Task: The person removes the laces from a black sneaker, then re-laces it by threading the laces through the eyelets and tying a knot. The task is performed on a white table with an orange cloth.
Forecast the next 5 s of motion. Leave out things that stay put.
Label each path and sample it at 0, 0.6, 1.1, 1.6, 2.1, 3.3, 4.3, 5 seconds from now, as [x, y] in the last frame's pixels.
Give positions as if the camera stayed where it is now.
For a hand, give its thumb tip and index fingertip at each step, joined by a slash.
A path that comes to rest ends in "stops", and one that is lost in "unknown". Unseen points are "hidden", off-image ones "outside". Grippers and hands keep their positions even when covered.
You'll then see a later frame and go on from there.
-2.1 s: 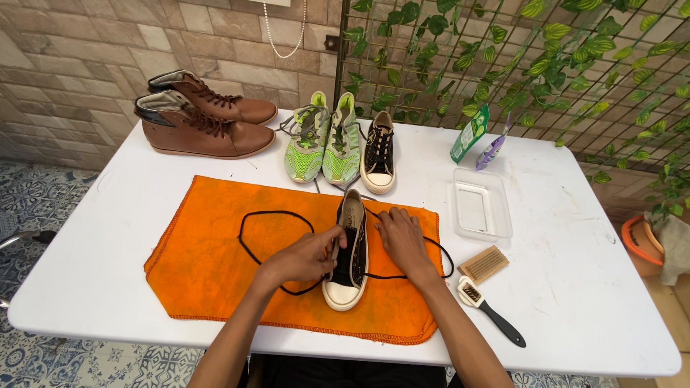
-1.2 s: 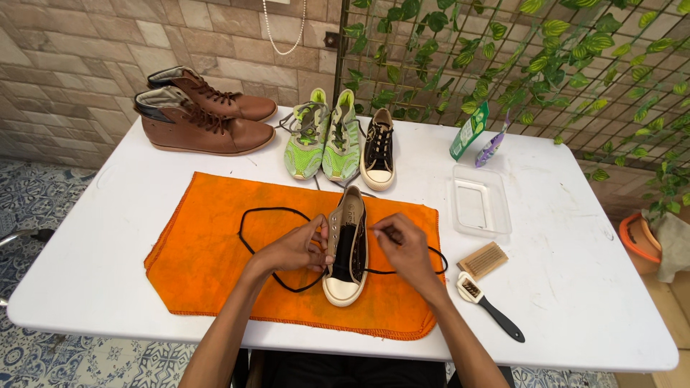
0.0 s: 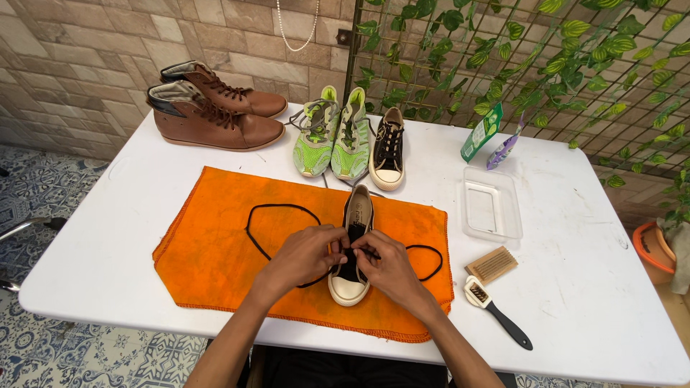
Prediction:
left hand: [341, 259]/[346, 249] [326, 256]/[330, 252] [325, 261]/[331, 258] [330, 261]/[338, 258] [331, 258]/[335, 255] [344, 271]/[337, 256] [344, 274]/[334, 268] [343, 273]/[334, 270]
right hand: [357, 252]/[351, 248] [354, 260]/[350, 255] [344, 249]/[349, 258] [351, 250]/[350, 261] [352, 259]/[347, 260] [356, 252]/[359, 250] [352, 254]/[356, 254] [371, 210]/[367, 208]

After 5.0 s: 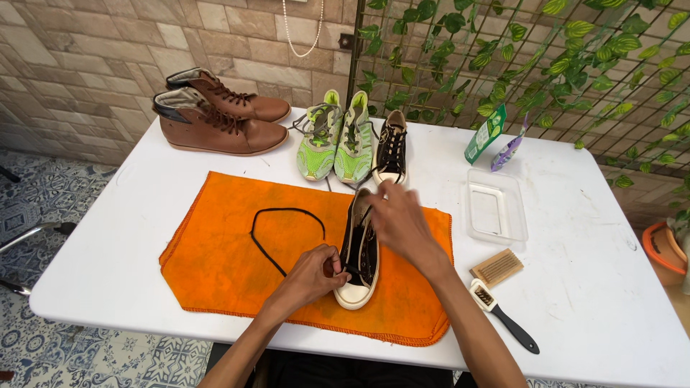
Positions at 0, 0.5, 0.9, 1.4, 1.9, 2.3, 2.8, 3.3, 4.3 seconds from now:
left hand: [345, 278]/[336, 274] [345, 279]/[335, 275] [345, 278]/[335, 274] [345, 279]/[336, 274] [319, 285]/[317, 272] [314, 230]/[323, 225] [343, 237]/[341, 240] [367, 244]/[369, 244] [355, 266]/[358, 268]
right hand: [372, 214]/[368, 212] [353, 260]/[359, 260] [355, 234]/[357, 235] [364, 252]/[358, 223] [373, 243]/[369, 227] [368, 244]/[364, 232] [361, 247]/[359, 236] [371, 242]/[367, 236] [378, 266]/[380, 271]

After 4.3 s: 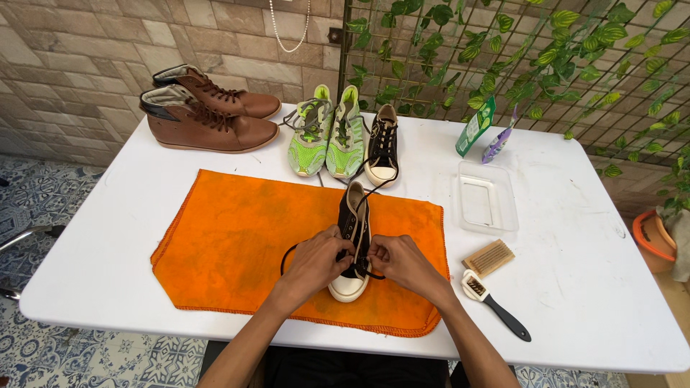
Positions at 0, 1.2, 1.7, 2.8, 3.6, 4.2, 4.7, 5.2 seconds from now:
left hand: [347, 259]/[350, 260] [268, 186]/[268, 185] [352, 254]/[350, 256] [344, 230]/[342, 239] [274, 186]/[280, 191] [348, 252]/[353, 252] [325, 235]/[339, 236] [337, 249]/[352, 233]
right hand: [371, 258]/[373, 263] [371, 252]/[362, 254] [372, 261]/[359, 248] [366, 257]/[365, 258] [363, 260]/[363, 256] [369, 256]/[363, 259] [377, 248]/[365, 259] [360, 272]/[362, 268]

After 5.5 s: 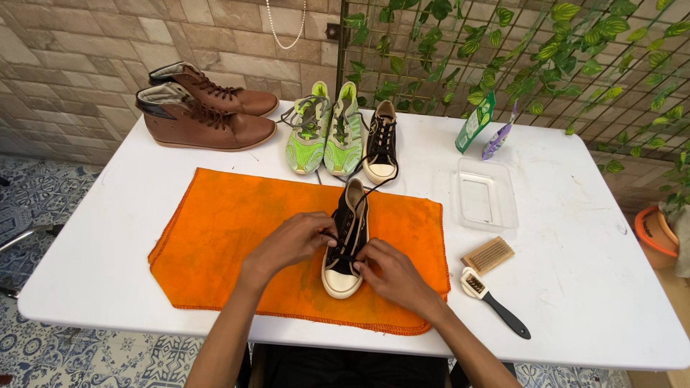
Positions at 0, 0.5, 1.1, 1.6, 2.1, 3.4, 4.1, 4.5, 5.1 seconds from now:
left hand: [329, 240]/[331, 242] [319, 213]/[351, 207] [313, 233]/[321, 237] [332, 215]/[348, 194] [360, 212]/[358, 206] [338, 221]/[351, 215] [323, 230]/[332, 235] [347, 241]/[350, 240] [344, 242]/[341, 240]
right hand: [357, 267]/[359, 264] [358, 238]/[357, 226] [336, 259]/[333, 221] [339, 259]/[339, 219] [402, 178]/[407, 163] [356, 235]/[349, 226] [366, 225]/[356, 231] [350, 249]/[347, 247] [349, 237]/[353, 245]

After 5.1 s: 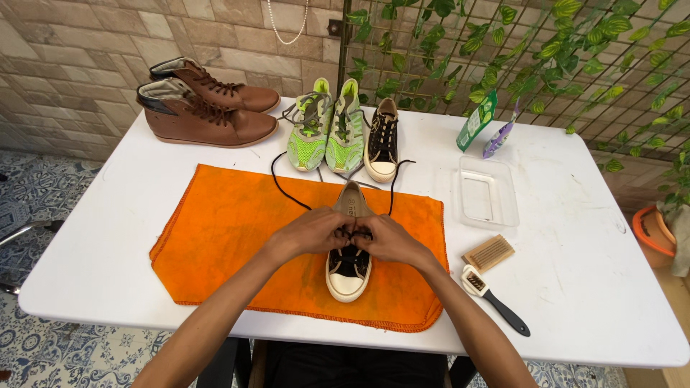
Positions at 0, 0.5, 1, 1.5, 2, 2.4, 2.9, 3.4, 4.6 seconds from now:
left hand: [348, 240]/[345, 237] [346, 234]/[341, 236] [349, 218]/[348, 215] [356, 194]/[366, 180] [349, 238]/[345, 246] [323, 194]/[337, 206] [331, 218]/[337, 217] [347, 234]/[349, 235] [332, 245]/[327, 251]
right hand: [353, 234]/[357, 242] [358, 231]/[361, 237] [390, 206]/[384, 198] [395, 171]/[396, 163] [457, 144]/[462, 141] [392, 190]/[395, 182] [339, 246]/[320, 251] [348, 240]/[352, 237] [348, 233]/[350, 238]

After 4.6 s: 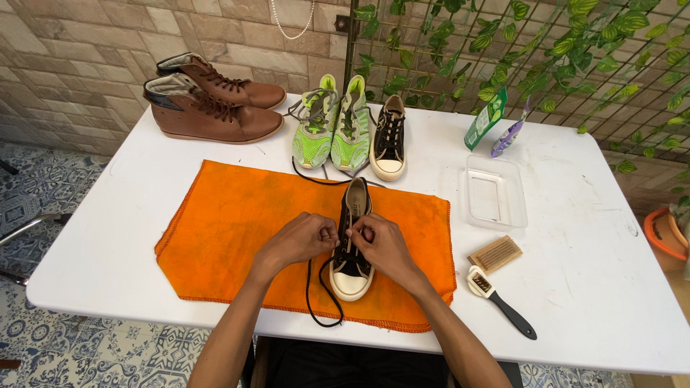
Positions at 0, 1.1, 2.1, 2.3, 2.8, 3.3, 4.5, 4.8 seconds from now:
left hand: [335, 243]/[330, 248] [339, 230]/[331, 234] [344, 232]/[334, 237] [346, 233]/[336, 238] [342, 231]/[334, 238] [342, 235]/[334, 237] [345, 247]/[344, 251] [347, 245]/[345, 247]
right hand: [352, 231]/[353, 236] [390, 195]/[393, 193] [373, 205]/[377, 203] [404, 177]/[405, 179] [354, 238]/[361, 238] [356, 217]/[362, 223] [362, 242]/[366, 247] [362, 243]/[367, 246]

